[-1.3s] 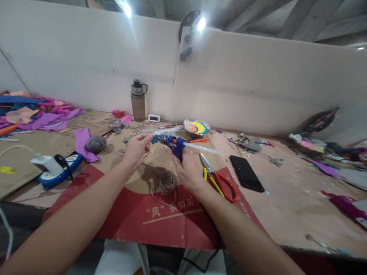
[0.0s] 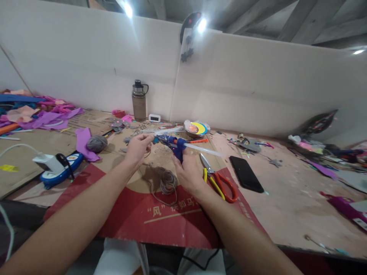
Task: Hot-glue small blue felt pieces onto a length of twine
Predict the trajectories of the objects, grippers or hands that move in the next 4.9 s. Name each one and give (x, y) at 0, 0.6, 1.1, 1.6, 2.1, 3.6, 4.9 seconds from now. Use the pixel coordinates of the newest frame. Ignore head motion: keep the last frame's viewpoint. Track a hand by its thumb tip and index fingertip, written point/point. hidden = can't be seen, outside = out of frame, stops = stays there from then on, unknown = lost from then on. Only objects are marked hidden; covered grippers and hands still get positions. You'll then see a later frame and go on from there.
blue hot glue gun: (176, 144) (176, 144) (178, 144) (182, 148) (187, 156) hidden hidden
small blue felt piece: (155, 141) (155, 140) (155, 140) (156, 138) (148, 141) (163, 143) (162, 145)
left hand: (155, 137)/(152, 139) (155, 137)/(151, 139) (154, 136)/(151, 139) (154, 135)/(152, 137) (157, 138)/(159, 138) (163, 140)/(162, 143) (164, 142)/(161, 143)
right hand: (173, 155)/(173, 145) (174, 155)/(173, 145) (174, 154)/(172, 148) (180, 154)/(184, 157) (159, 149)/(167, 137) (168, 140)/(170, 140) (168, 142)/(169, 145)

